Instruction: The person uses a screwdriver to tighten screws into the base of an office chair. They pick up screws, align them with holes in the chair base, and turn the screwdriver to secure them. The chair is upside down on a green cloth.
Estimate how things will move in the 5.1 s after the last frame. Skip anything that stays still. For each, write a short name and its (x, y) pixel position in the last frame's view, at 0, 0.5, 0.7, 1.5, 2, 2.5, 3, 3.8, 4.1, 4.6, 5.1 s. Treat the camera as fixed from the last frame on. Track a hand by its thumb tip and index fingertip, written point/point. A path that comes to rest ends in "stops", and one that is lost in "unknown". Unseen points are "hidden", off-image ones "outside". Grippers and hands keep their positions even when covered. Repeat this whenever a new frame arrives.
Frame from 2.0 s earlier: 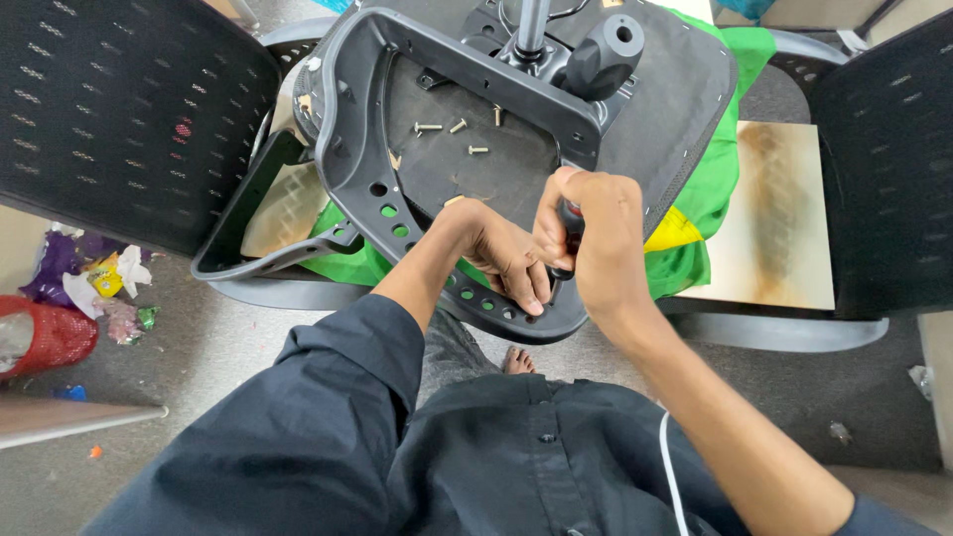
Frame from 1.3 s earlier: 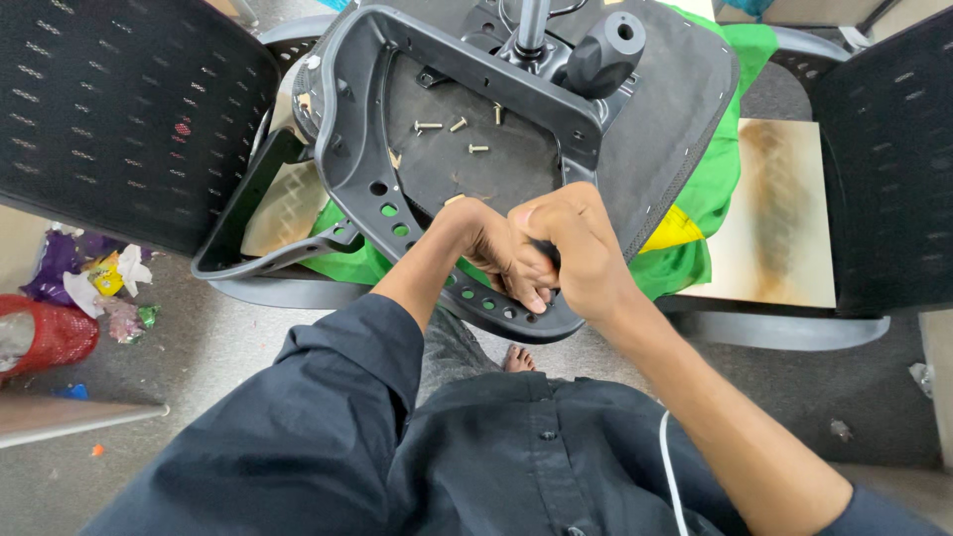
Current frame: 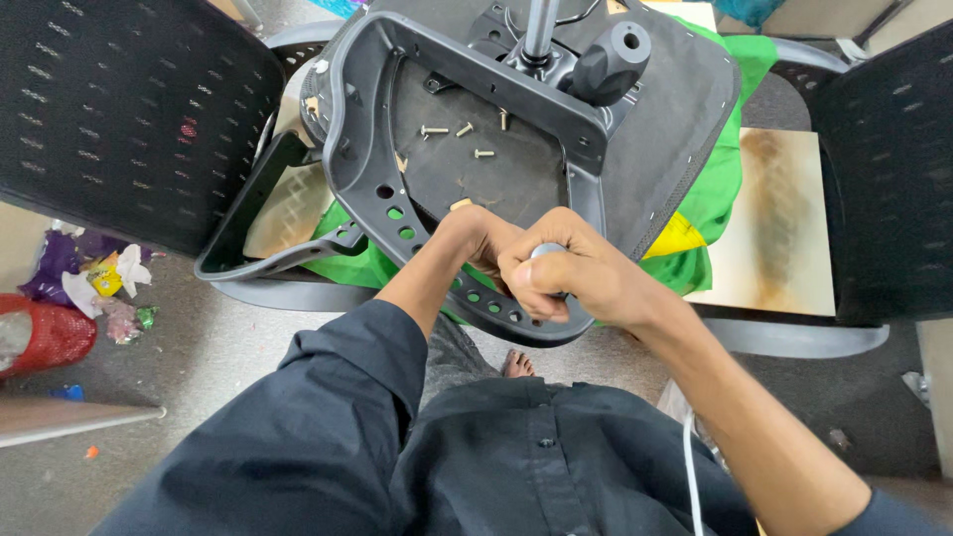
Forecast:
red and black screwdriver: (546, 256) (580, 215) (567, 243) (592, 249) (583, 243) (572, 254) (560, 235) (580, 265) (576, 244) (569, 237) (549, 290)
left hand: (534, 294)/(548, 294) (549, 296)/(545, 303) stops
right hand: (528, 281)/(553, 306) (550, 199)/(559, 251) (586, 190)/(550, 234) (596, 218)/(593, 267) (603, 199)/(579, 250) (559, 230)/(577, 277) (560, 194)/(560, 254) (576, 245)/(587, 293) (573, 210)/(583, 266) (570, 194)/(562, 252) (522, 293)/(557, 324)

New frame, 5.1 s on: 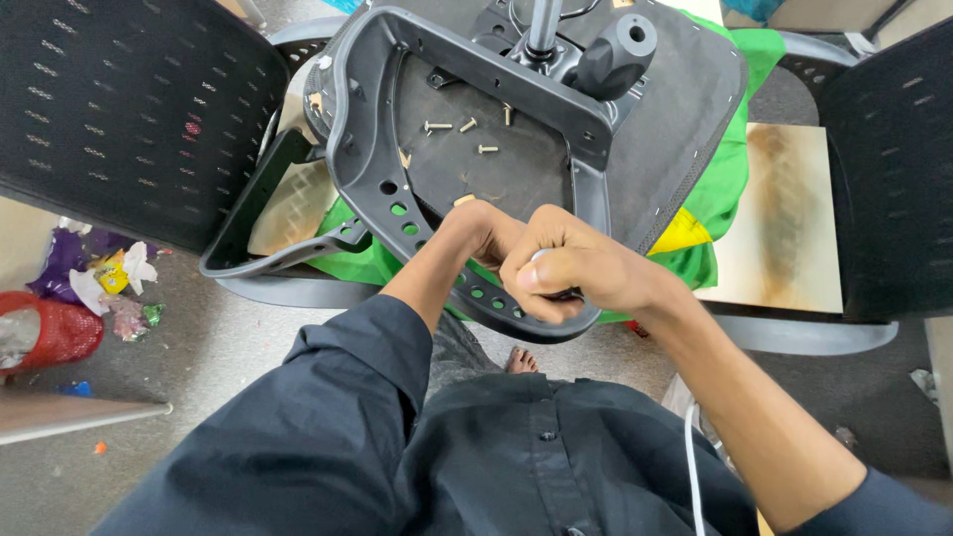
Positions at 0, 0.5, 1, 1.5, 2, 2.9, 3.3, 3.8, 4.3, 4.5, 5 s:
red and black screwdriver: (554, 283) (592, 227) (581, 235) (583, 256) (580, 234) (540, 257) (585, 221) (570, 253) (561, 249) (564, 235) (637, 217)
left hand: (557, 292)/(561, 306) (559, 294)/(553, 305) (557, 293)/(553, 303) (556, 300)/(552, 304) (558, 294)/(552, 303) (541, 277)/(556, 291) (560, 293)/(557, 303) (557, 292)/(556, 301) (559, 280)/(552, 294) stops
right hand: (527, 285)/(562, 317) (609, 164)/(594, 219) (604, 182)/(559, 220) (584, 229)/(586, 279) (598, 201)/(572, 252) (523, 230)/(546, 280) (600, 170)/(584, 230) (567, 210)/(555, 261) (545, 216)/(569, 272) (566, 191)/(563, 250) (617, 175)/(620, 208)

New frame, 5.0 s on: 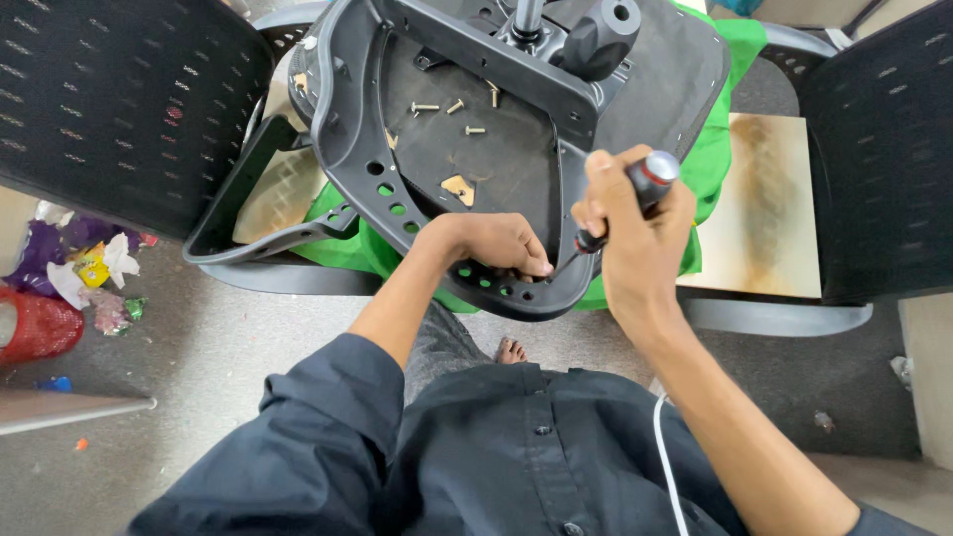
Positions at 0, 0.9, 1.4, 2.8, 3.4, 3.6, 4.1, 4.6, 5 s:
red and black screwdriver: (622, 201) (670, 220) (651, 220) (639, 220) (638, 219) (639, 221) (641, 219) (638, 212) (616, 199)
small dark screw: hidden hidden hidden (495, 206) (494, 206) (495, 210) (500, 205) (507, 189) (483, 196)
left hand: (548, 274)/(536, 283) (419, 121)/(408, 120) (422, 110)/(415, 110) (480, 210)/(487, 197) (481, 208)/(490, 195) (483, 212)/(493, 198) (489, 207)/(491, 186) (405, 214)/(420, 208) (382, 237)/(363, 242)
right hand: (602, 159)/(606, 193) (787, 182)/(692, 189) (770, 190)/(653, 211) (739, 185)/(633, 212) (733, 180)/(625, 211) (726, 179)/(625, 213) (712, 176)/(629, 213) (705, 177)/(633, 204) (616, 193)/(608, 184)

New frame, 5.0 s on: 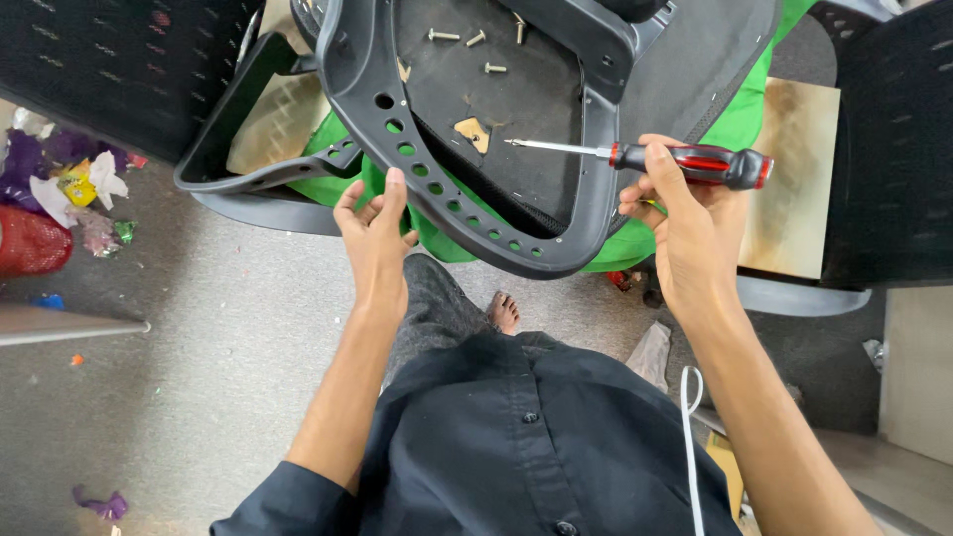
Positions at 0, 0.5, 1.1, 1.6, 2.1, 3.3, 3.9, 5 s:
red and black screwdriver: (655, 159) (641, 127) (542, 104) (534, 114) (524, 101) (551, 103) (594, 115) (601, 141)
small dark screw: (511, 141) (502, 183) (458, 193) (456, 196) (455, 196) (458, 187) (469, 181) (466, 166)
left hand: (392, 178)/(370, 182) (442, 192)/(452, 195) (464, 208)/(463, 202) (467, 211)/(467, 201) (463, 195)/(469, 200) (443, 179)/(438, 186) (450, 176)/(466, 175) (445, 169)/(461, 155)
right hand: (658, 151)/(648, 143) (627, 102)/(616, 132) (501, 109)/(528, 122) (497, 121)/(524, 127) (481, 114)/(516, 129) (511, 109)/(539, 127) (563, 101)/(564, 123) (577, 120)/(582, 146)

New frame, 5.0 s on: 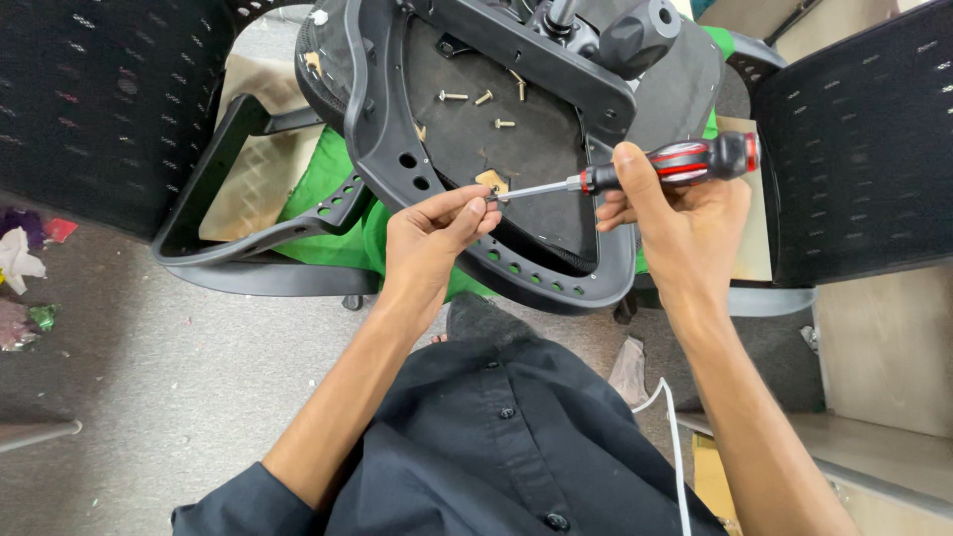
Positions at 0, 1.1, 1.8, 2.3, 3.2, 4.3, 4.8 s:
red and black screwdriver: (643, 170) (650, 155) (667, 184) (673, 201) (680, 204) (687, 195) (634, 173)
small dark screw: (494, 198) (492, 183) hidden hidden hidden hidden (493, 232)
left hand: (478, 203)/(486, 189) (483, 190)/(492, 171) (474, 187)/(482, 177) (488, 210)/(500, 202) (498, 237)/(506, 227) (495, 237)/(496, 234) (449, 154)/(445, 141)
right hand: (625, 153)/(621, 175) (634, 148)/(622, 145) (662, 167)/(646, 170) (671, 183)/(655, 190) (681, 189)/(662, 191) (688, 178)/(671, 186) (611, 163)/(609, 177)

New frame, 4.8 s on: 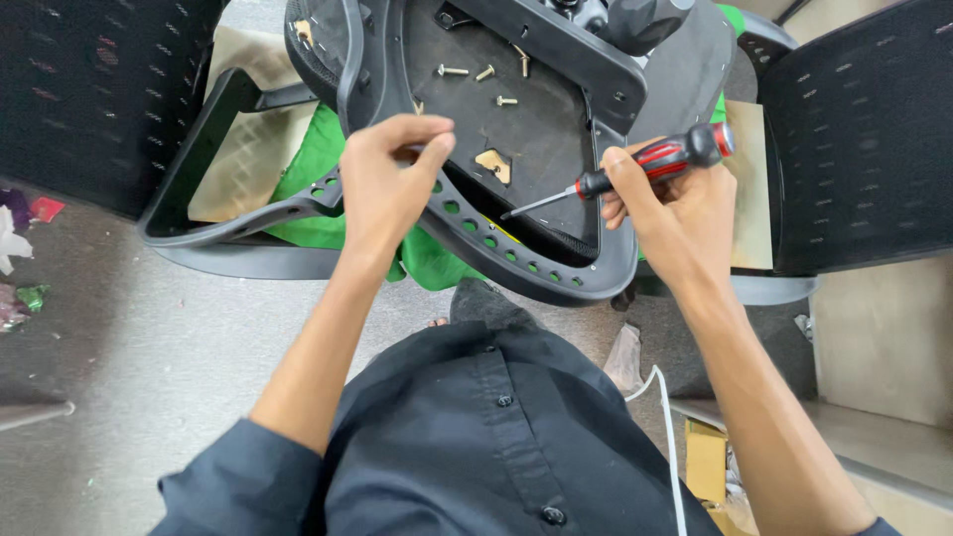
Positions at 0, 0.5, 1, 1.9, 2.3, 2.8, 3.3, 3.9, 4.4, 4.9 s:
red and black screwdriver: (637, 167) (572, 102) (550, 101) (529, 120) (523, 124) (535, 127) (509, 131) (512, 139) (532, 135) (529, 132)
left hand: (446, 142)/(442, 128) (435, 211)/(467, 235) (461, 218)/(472, 231) (465, 215)/(473, 223) (465, 215)/(472, 223) (465, 206)/(471, 214) (467, 206)/(474, 216) (468, 206)/(477, 217) (464, 200)/(471, 208) (463, 201)/(470, 212)
right hand: (614, 156)/(612, 170) (541, 98)/(563, 132) (518, 99)/(544, 131) (486, 134)/(510, 119) (507, 163)/(506, 118) (487, 166)/(519, 146) (466, 175)/(512, 158) (491, 193)/(487, 148) (470, 170)/(511, 155) (494, 178)/(505, 145)

